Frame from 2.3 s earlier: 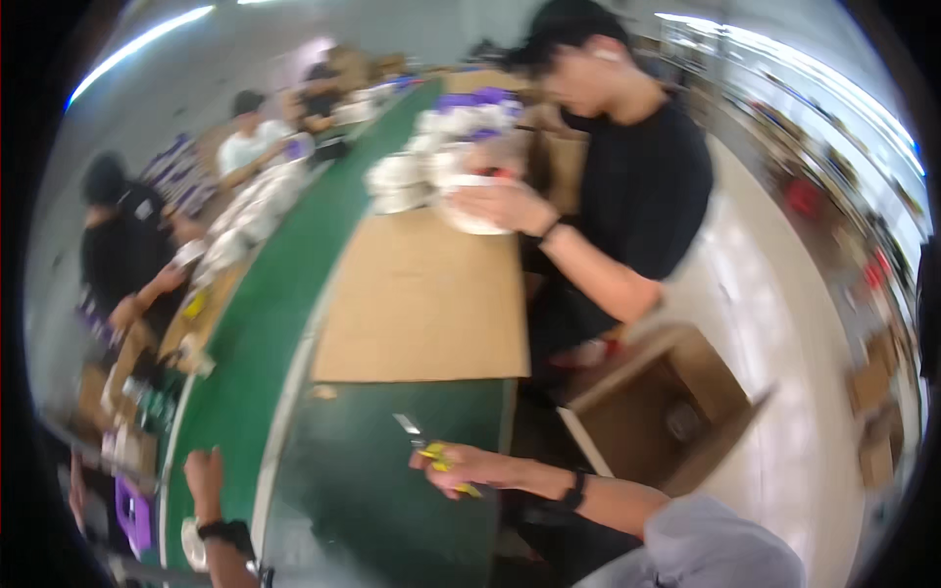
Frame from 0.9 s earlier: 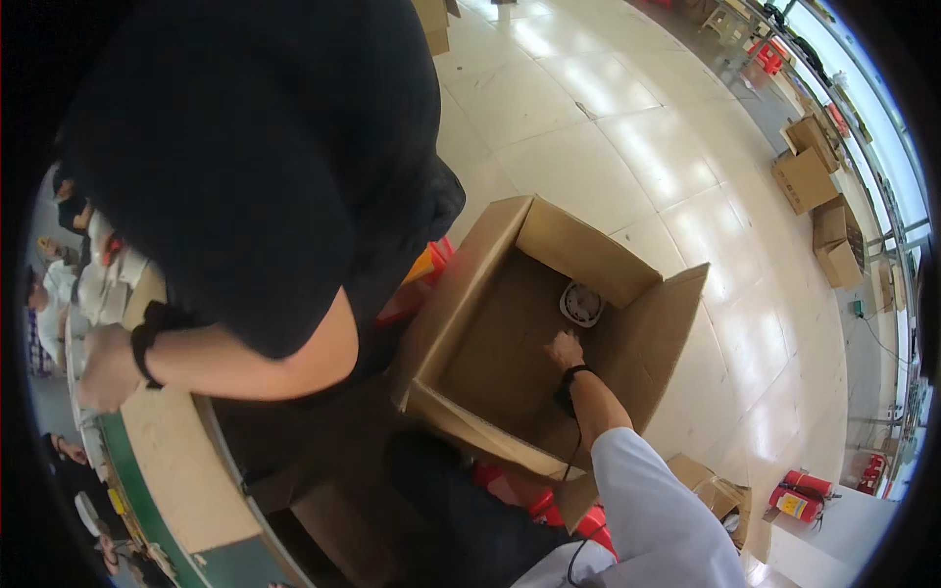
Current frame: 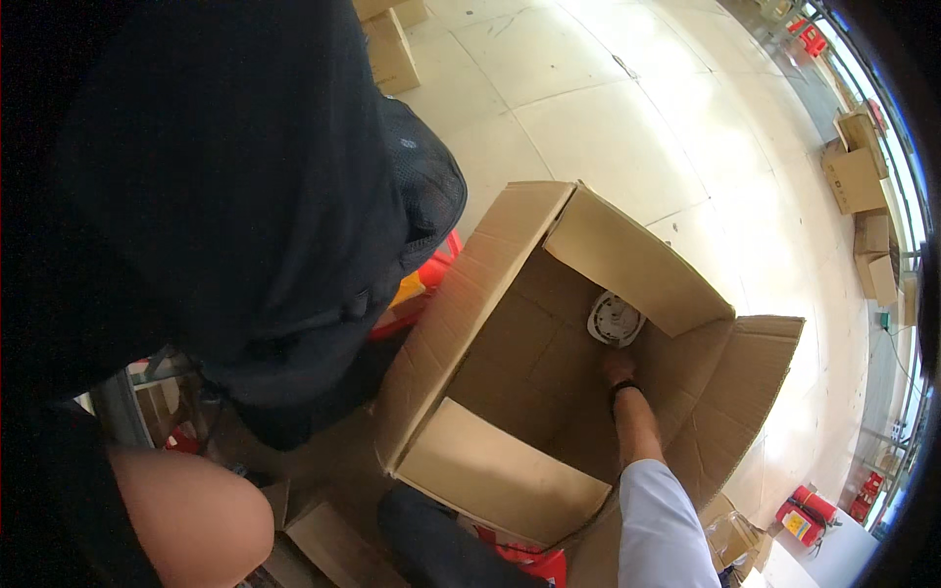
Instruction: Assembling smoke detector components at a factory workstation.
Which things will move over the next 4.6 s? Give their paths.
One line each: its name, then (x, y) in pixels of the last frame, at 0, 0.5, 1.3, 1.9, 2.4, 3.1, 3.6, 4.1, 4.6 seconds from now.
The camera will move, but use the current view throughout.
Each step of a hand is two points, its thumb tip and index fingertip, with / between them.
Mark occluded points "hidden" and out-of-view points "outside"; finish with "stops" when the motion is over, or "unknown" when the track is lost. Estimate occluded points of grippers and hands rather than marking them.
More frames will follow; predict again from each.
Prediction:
white round plastic housing: (616, 319) (600, 316) (588, 348) hidden hidden outside hidden outside outside
right hand: (598, 366)/(604, 354) (602, 342)/(606, 326) (431, 417)/(428, 397) (460, 435)/(456, 426) (608, 330)/(609, 330) outside outside outside outside

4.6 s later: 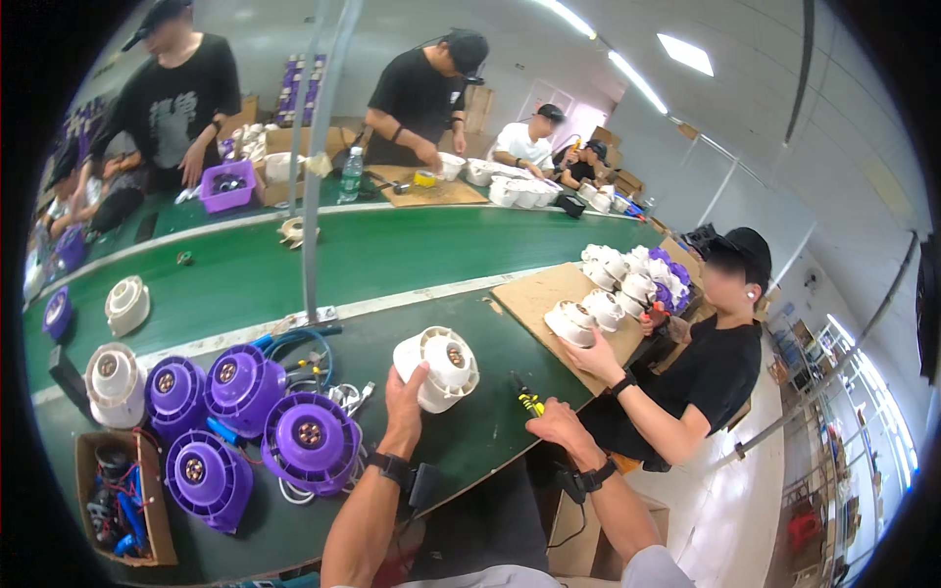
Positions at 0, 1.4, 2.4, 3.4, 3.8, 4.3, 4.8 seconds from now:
yellow and black pliers: (531, 401) (520, 393) (502, 388) (493, 376) (493, 379) (488, 393) (482, 391)
white round plastic housing: (437, 367) (435, 387) (446, 351) (451, 350) (461, 349) (473, 351) (464, 351)
small copper-coil motor with red wire: (456, 354) (443, 376) (465, 357) (472, 357) (484, 358) (490, 366) (479, 369)
left hand: (422, 364)/(416, 354) (412, 374)/(403, 388) (451, 329)/(425, 331) (452, 344)/(430, 339) (468, 348)/(445, 336) (482, 353)/(460, 340) (475, 349)/(451, 328)
right hand: (533, 423)/(549, 415) (510, 424)/(500, 388) (510, 421)/(513, 375) (509, 409)/(508, 365) (512, 406)/(507, 374) (502, 409)/(504, 395) (499, 412)/(498, 396)

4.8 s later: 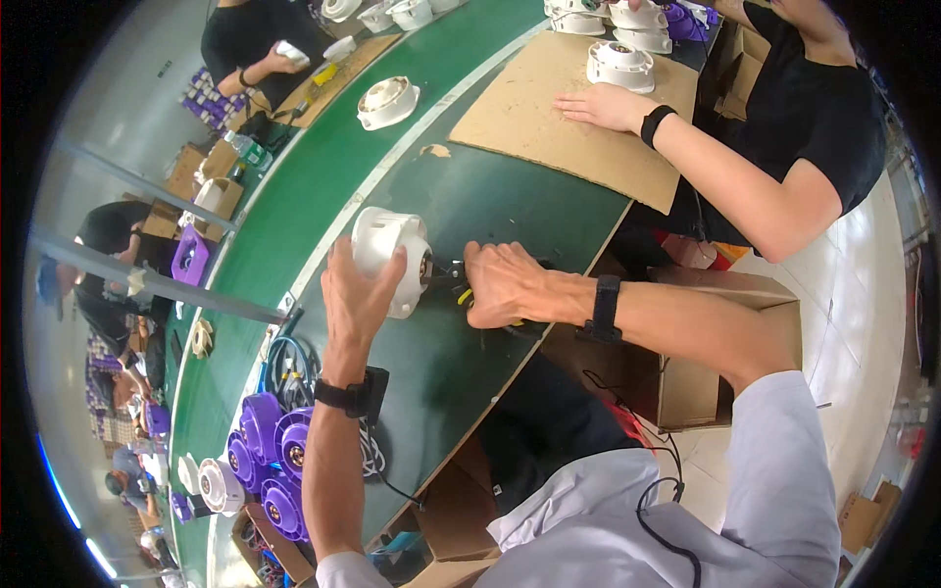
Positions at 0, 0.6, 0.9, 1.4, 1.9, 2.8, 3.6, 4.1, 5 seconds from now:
yellow and black pliers: (460, 279) (442, 283) (453, 277) (526, 199) (441, 225) (425, 258) (426, 252) (419, 250) (415, 244)
white round plastic housing: (393, 262) (381, 257) (365, 256) (376, 248) (361, 252) (362, 256) (360, 244) (360, 241) (360, 235)
small copper-coil motor with red wire: (426, 266) (414, 263) (392, 250) (407, 254) (388, 246) (398, 254) (403, 245) (399, 242) (397, 239)
left hand: (400, 253)/(364, 245) (380, 272)/(343, 265) (361, 262)/(329, 262) (380, 258)/(351, 259) (356, 250)/(334, 253) (371, 266)/(344, 273) (375, 262)/(335, 259) (375, 251)/(333, 242) (370, 232)/(336, 227)
right hand: (491, 299)/(489, 269) (462, 308)/(475, 304) (466, 297)/(476, 283) (495, 230)/(514, 181) (456, 243)/(452, 223) (452, 281)/(463, 267) (455, 289)/(465, 283) (449, 291)/(456, 282) (434, 290)/(450, 277)

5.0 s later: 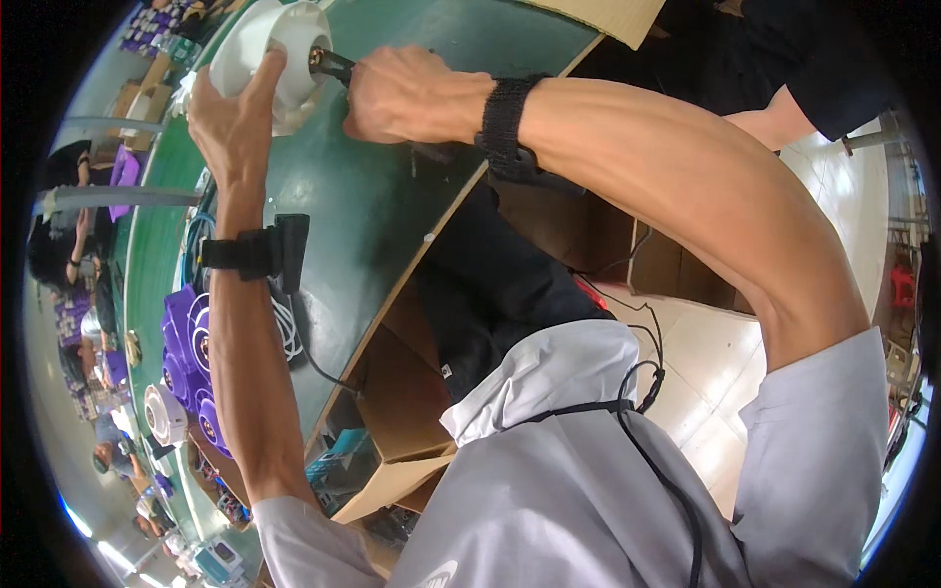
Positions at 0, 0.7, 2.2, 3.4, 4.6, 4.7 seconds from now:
yellow and black pliers: (340, 68) (335, 72) (349, 82) (349, 68) (473, 5) (485, 9)
white round plastic housing: (272, 62) (274, 63) (281, 51) (296, 61) (294, 102) (293, 102)
small copper-coil motor with red wire: (316, 60) (314, 66) (323, 66) (328, 60) (294, 98) (292, 103)
left hand: (281, 50)/(247, 62) (281, 42)/(247, 53) (300, 37)/(245, 58) (310, 21)/(266, 37) (226, 110)/(258, 112) (216, 119)/(252, 110)
right hand: (360, 116)/(381, 105) (353, 118)/(386, 107) (378, 115)/(397, 92) (359, 111)/(383, 107) (452, 31)/(458, 26) (467, 32)/(468, 27)

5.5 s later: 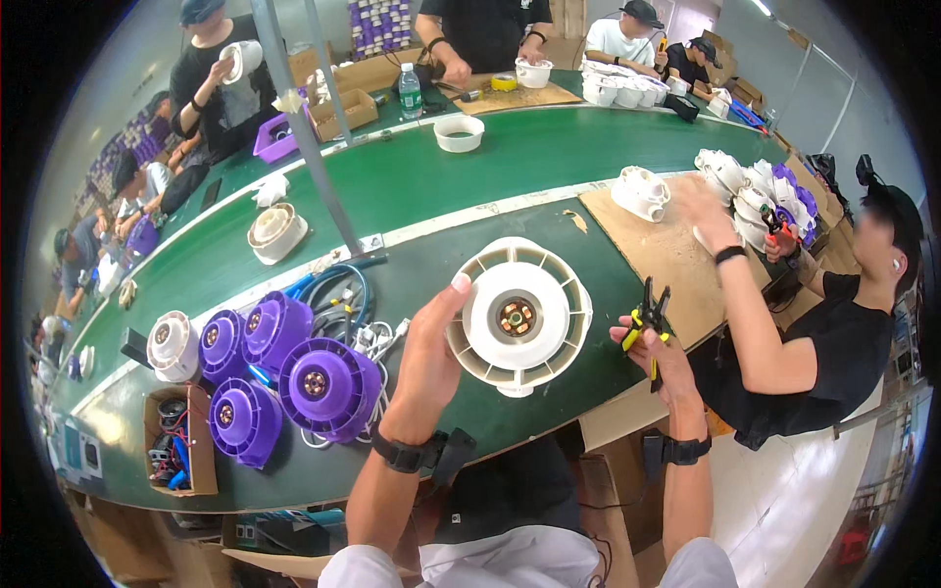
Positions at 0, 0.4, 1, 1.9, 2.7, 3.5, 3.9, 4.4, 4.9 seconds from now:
yellow and black pliers: (648, 319) (635, 309) (615, 308) (548, 335) (539, 335) (529, 332) (537, 333) (534, 313) (536, 308)
white round plastic housing: (516, 315) (507, 319) (494, 308) (483, 293) (492, 293) (497, 299) (507, 303) (504, 289) (502, 279)
small copper-coil motor with red wire: (516, 318) (509, 319) (506, 309) (514, 306) (520, 310) (516, 317) (524, 321) (526, 303) (527, 296)
left hand: (456, 278)/(488, 281) (452, 290)/(479, 292) (459, 295)/(465, 297) (485, 309)/(458, 299) (497, 311)/(472, 296) (504, 317)/(475, 300) (519, 316)/(487, 301) (533, 289)/(482, 270) (532, 271)/(480, 240)
right hand: (648, 329)/(625, 324) (633, 311)/(620, 316) (612, 332)/(605, 326) (552, 366)/(570, 315) (541, 368)/(564, 320) (537, 347)/(554, 337) (546, 349)/(560, 338) (542, 343)/(553, 341) (542, 337)/(548, 335)

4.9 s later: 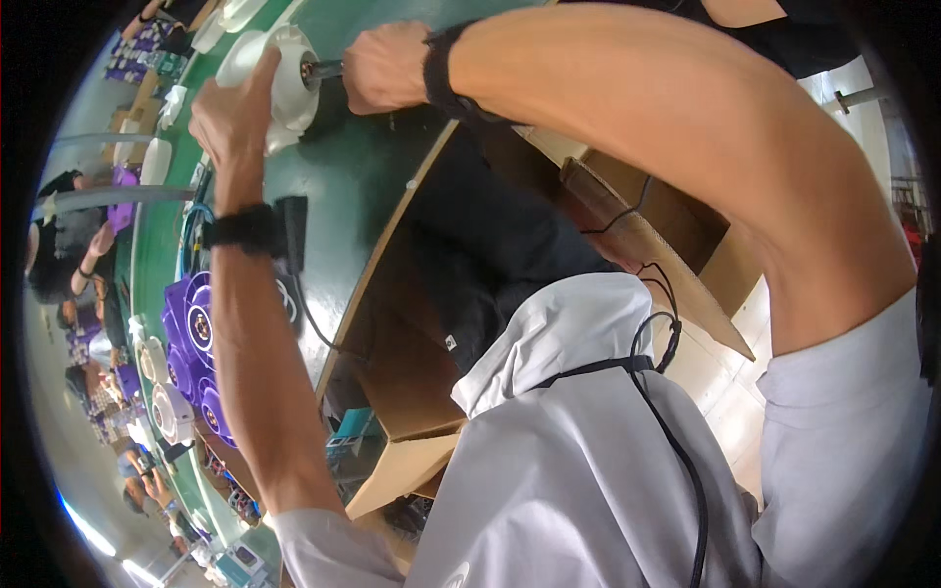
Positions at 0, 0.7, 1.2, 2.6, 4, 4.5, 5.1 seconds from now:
yellow and black pliers: (332, 69) (342, 53) (341, 71) (435, 15) (386, 33) (419, 41) (472, 40)
white round plastic housing: (272, 84) (282, 66) (284, 84) (283, 99) (303, 109) (253, 112) (244, 70)
small copper-coil motor with red wire: (309, 71) (319, 52) (319, 75) (385, 4) outside (372, 5) (431, 6)
left hand: (277, 50)/(232, 82) (296, 14)/(253, 40) (299, 15)/(248, 51) (256, 139)/(265, 126) (269, 145)/(288, 131) (205, 162)/(237, 148) (223, 84)/(238, 89)
right hand: (364, 85)/(376, 79) (380, 78)/(387, 63) (376, 84)/(386, 60) (453, 33)/(452, 11) (435, 52)/(381, 95) (451, 53)/(407, 84) (500, 54)/(462, 83)

